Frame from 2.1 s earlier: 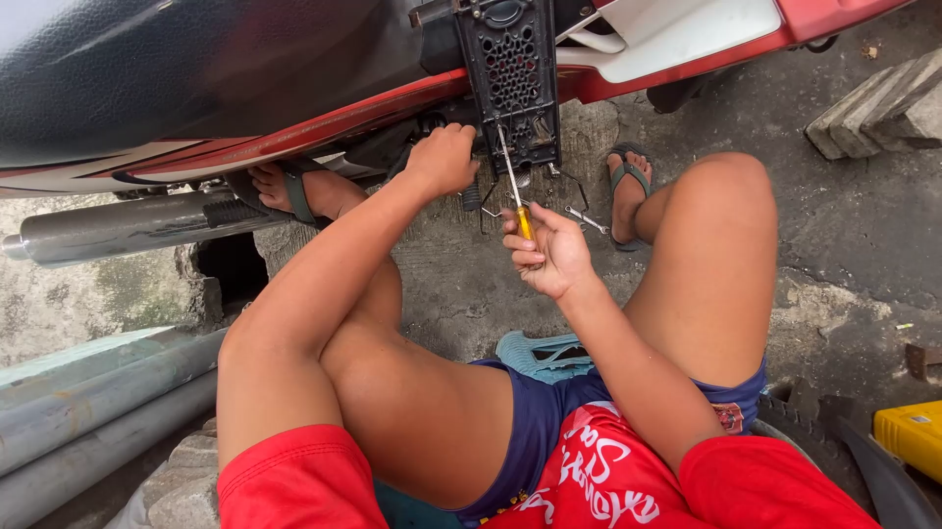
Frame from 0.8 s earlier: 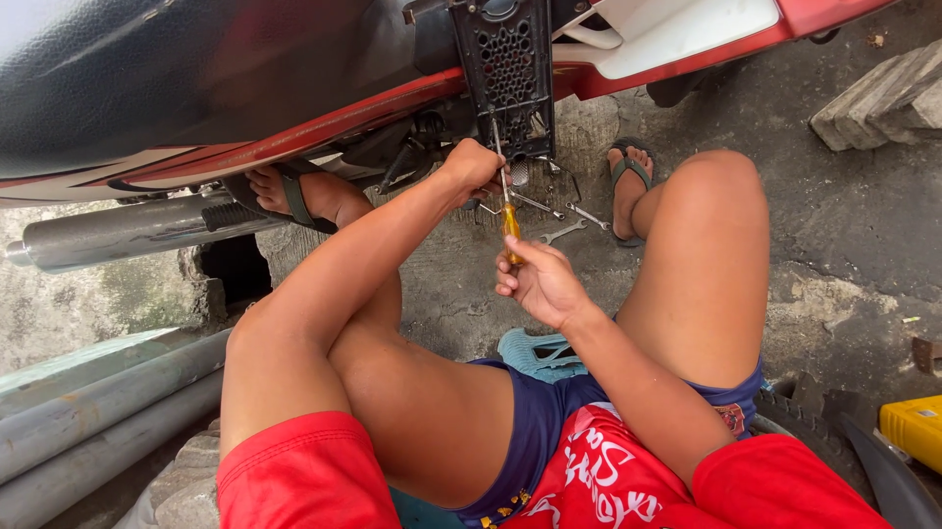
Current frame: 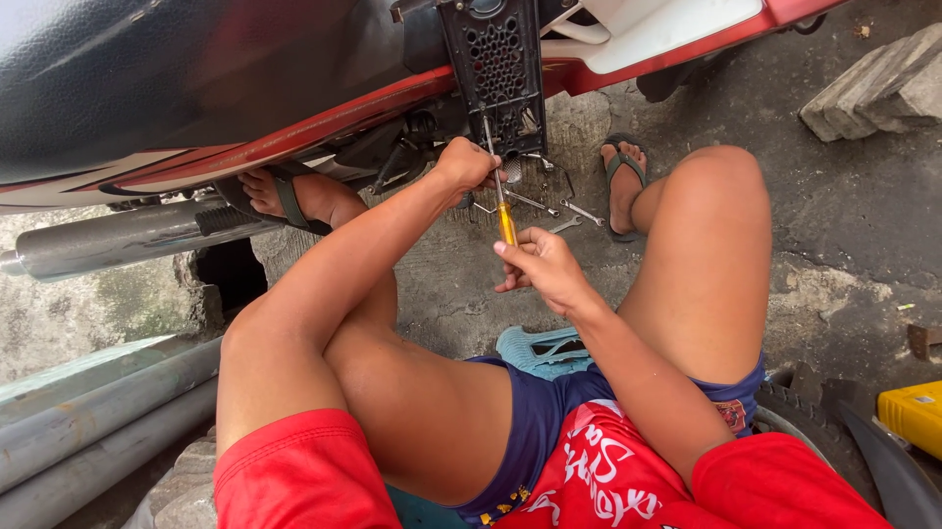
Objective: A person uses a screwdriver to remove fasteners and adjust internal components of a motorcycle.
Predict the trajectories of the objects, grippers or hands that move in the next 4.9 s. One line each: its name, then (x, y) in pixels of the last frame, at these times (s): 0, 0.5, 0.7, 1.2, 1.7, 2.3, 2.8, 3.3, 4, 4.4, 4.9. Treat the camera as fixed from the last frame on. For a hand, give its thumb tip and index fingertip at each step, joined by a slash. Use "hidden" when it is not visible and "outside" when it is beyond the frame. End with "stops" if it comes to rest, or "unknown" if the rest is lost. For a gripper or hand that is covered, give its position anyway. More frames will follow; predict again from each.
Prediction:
yellow-handled screwdriver: (499, 191) (499, 193) (499, 192) (505, 187) (501, 188) (504, 192) (534, 213) (537, 174) (533, 174) (531, 179) (530, 188)
left hand: (499, 158)/(502, 169) (500, 159)/(503, 170) (501, 156)/(501, 168) (511, 150)/(505, 165) (509, 147)/(504, 165) (511, 147)/(508, 165) (452, 101)/(458, 100) (467, 146)/(460, 141) (480, 158)/(483, 161) (496, 171)/(497, 170) (501, 178)/(503, 174)
right hand: (499, 246)/(503, 246) (510, 225)/(512, 218) (489, 264)/(505, 210) (494, 236)/(529, 197) (508, 246)/(508, 228) (516, 247)/(506, 233) (553, 231)/(554, 212) (571, 204)/(575, 187) (567, 204)/(567, 186) (572, 214)/(560, 206) (553, 235)/(560, 214)

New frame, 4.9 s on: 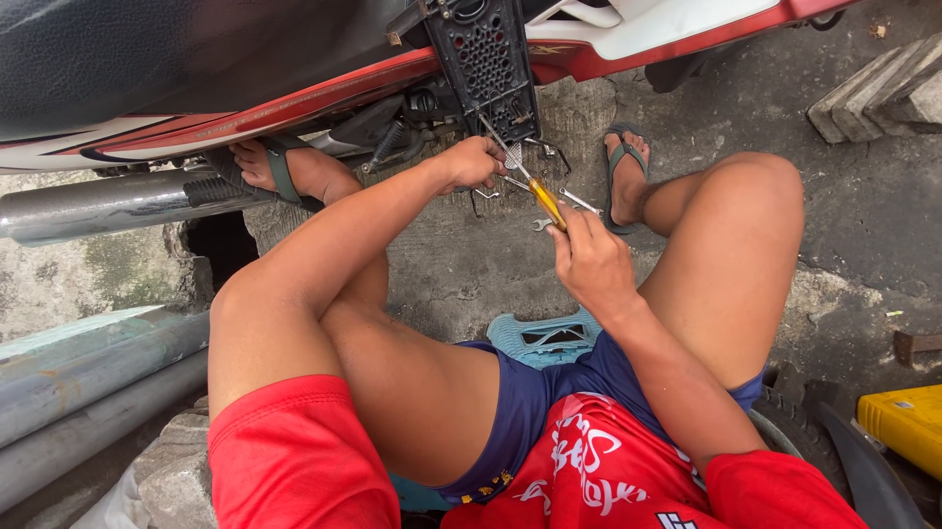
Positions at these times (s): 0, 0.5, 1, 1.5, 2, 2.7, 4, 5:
left hand: (501, 166)/(503, 162) (522, 166)/(530, 180) (492, 163)/(493, 169) (527, 177)/(539, 163) (536, 168)/(546, 156) (530, 169)/(539, 155) (522, 164)/(535, 149) (523, 164)/(533, 148)
right hand: (551, 229)/(560, 208) (568, 225)/(538, 237) (539, 227)/(554, 206) (546, 221)/(551, 221) (562, 197)/(553, 215) (541, 215)/(559, 191) (543, 191)/(535, 187) (539, 199)/(542, 184)

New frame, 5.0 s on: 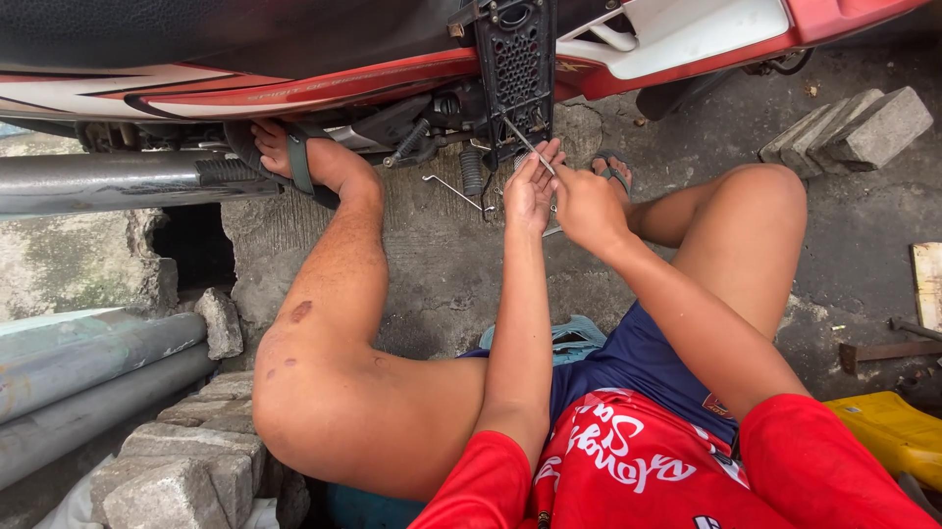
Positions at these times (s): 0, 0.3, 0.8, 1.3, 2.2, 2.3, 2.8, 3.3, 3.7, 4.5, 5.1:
yellow-handled screwdriver: (548, 166) (550, 164) (550, 165) (551, 165) (547, 164) (547, 164) (550, 163) (549, 157) (547, 156) (546, 161) (590, 176)
left hand: (536, 154)/(546, 141) (541, 155)/(546, 142) (540, 148)/(542, 138) (539, 150)/(540, 138) (540, 152)/(538, 141) (539, 151)/(537, 141) (537, 147)/(536, 135) (538, 146)/(537, 130) (537, 146)/(536, 131) (532, 145)/(535, 129) (531, 160)/(528, 152)
right hand: (557, 182)/(558, 170) (555, 184)/(572, 164) (564, 172)/(556, 167) (571, 170)/(560, 169) (561, 187)/(558, 170) (558, 188)/(556, 172) (567, 184)/(560, 167) (563, 181)/(558, 165) (563, 182)/(558, 165) (553, 180)/(548, 163) (607, 197)/(600, 182)

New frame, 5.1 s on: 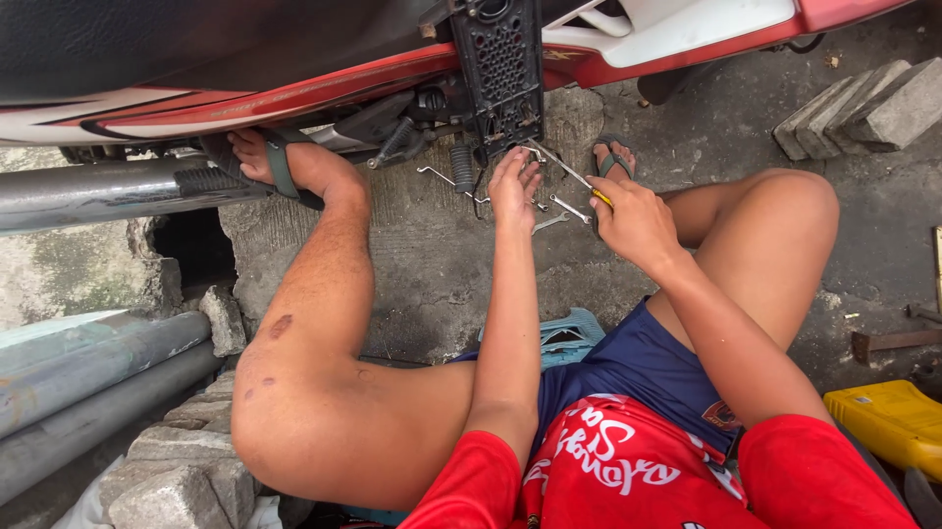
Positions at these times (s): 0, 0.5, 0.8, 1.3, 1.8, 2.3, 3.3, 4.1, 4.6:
yellow-handled screwdriver: (578, 178) (603, 158) (606, 161) (625, 159) (630, 167) (626, 169) (580, 223) (499, 234) (499, 234)
small metal bolt: hidden hidden hidden hidden hidden (488, 120) (512, 250) (478, 258) (492, 239)
left hand: (521, 156)/(518, 147) (478, 126)/(458, 120) (479, 109)/(458, 106) (494, 115)/(470, 113) (494, 116)/(483, 117) (493, 123)/(488, 123) (521, 246)/(518, 251) (483, 253)/(493, 260) (495, 234)/(505, 243)
right hand: (595, 200)/(589, 183) (600, 192)/(590, 174) (596, 192)/(586, 173) (611, 184)/(602, 166) (618, 194)/(611, 174) (612, 193)/(604, 175) (577, 245)/(586, 240) (527, 188)/(532, 165) (533, 177)/(529, 163)

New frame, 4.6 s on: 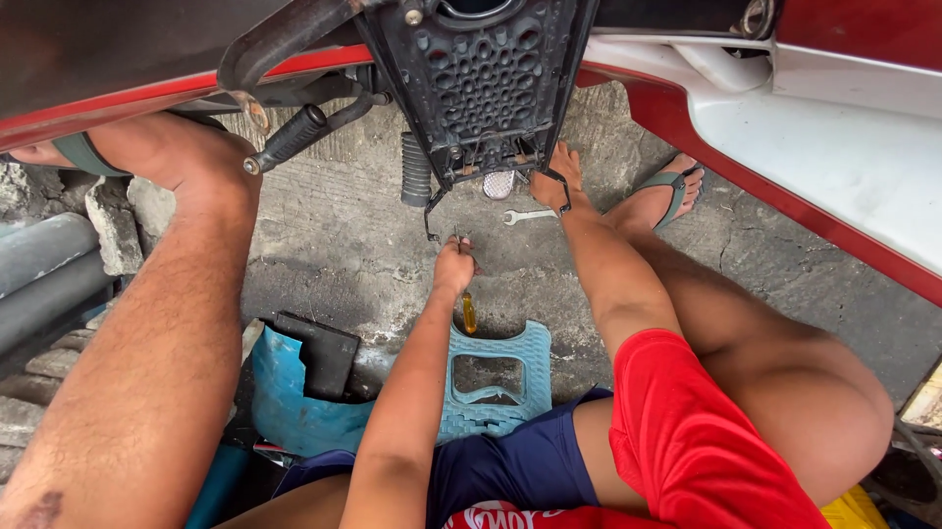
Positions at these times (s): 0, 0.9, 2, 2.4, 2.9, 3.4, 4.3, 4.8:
small metal bolt: (461, 242) (452, 248) (447, 241) (452, 240) (445, 244) (451, 242) (447, 240) (440, 245)
left hand: (465, 239)/(475, 250) (456, 245)/(466, 256) (449, 240)/(456, 249) (453, 241)/(462, 251) (449, 242)/(459, 252) (454, 244)/(465, 256) (449, 244)/(457, 253) (443, 245)/(452, 254)
right hand: (539, 165)/(539, 142) (547, 159)/(547, 165) (529, 187)/(532, 188) (543, 159)/(541, 165) (531, 175)/(528, 173) (531, 150)/(533, 151) (520, 168)/(521, 174) (463, 226)/(457, 234)

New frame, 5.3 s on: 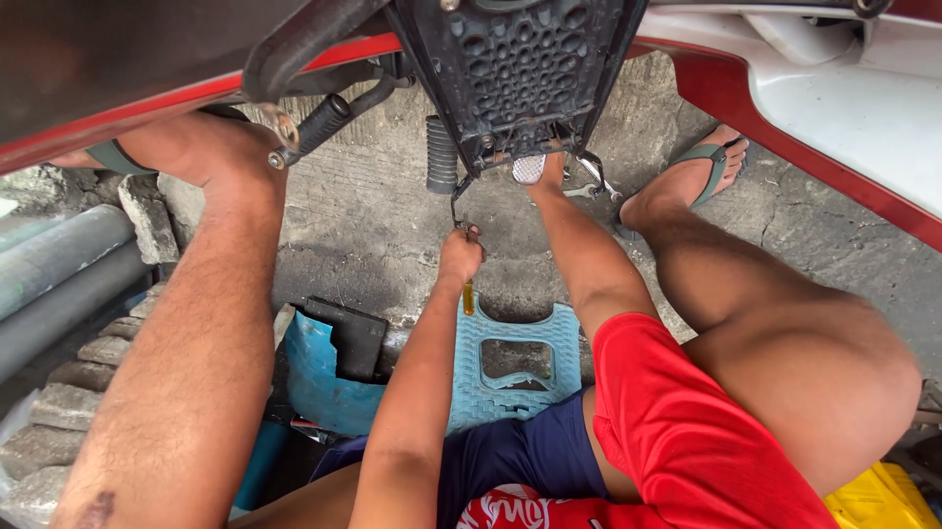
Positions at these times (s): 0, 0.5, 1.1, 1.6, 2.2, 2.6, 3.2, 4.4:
small metal bolt: (468, 229) (465, 224) (547, 243) (598, 282) (580, 273) (588, 264) (591, 303) (584, 304)
left hand: (472, 228)/(483, 239) (470, 224)/(475, 231) (560, 248)/(563, 248) (642, 297)/(641, 279) (618, 284)/(616, 266) (611, 275)/(611, 267) (631, 315)/(626, 303) (619, 311)/(621, 299)
right hand: (522, 151)/(530, 150) (515, 167)/(522, 159) (565, 266)/(576, 252) (689, 360)/(667, 341) (649, 320)/(637, 302) (636, 350)/(634, 336) (662, 330)/(665, 313) (634, 353)/(635, 343)

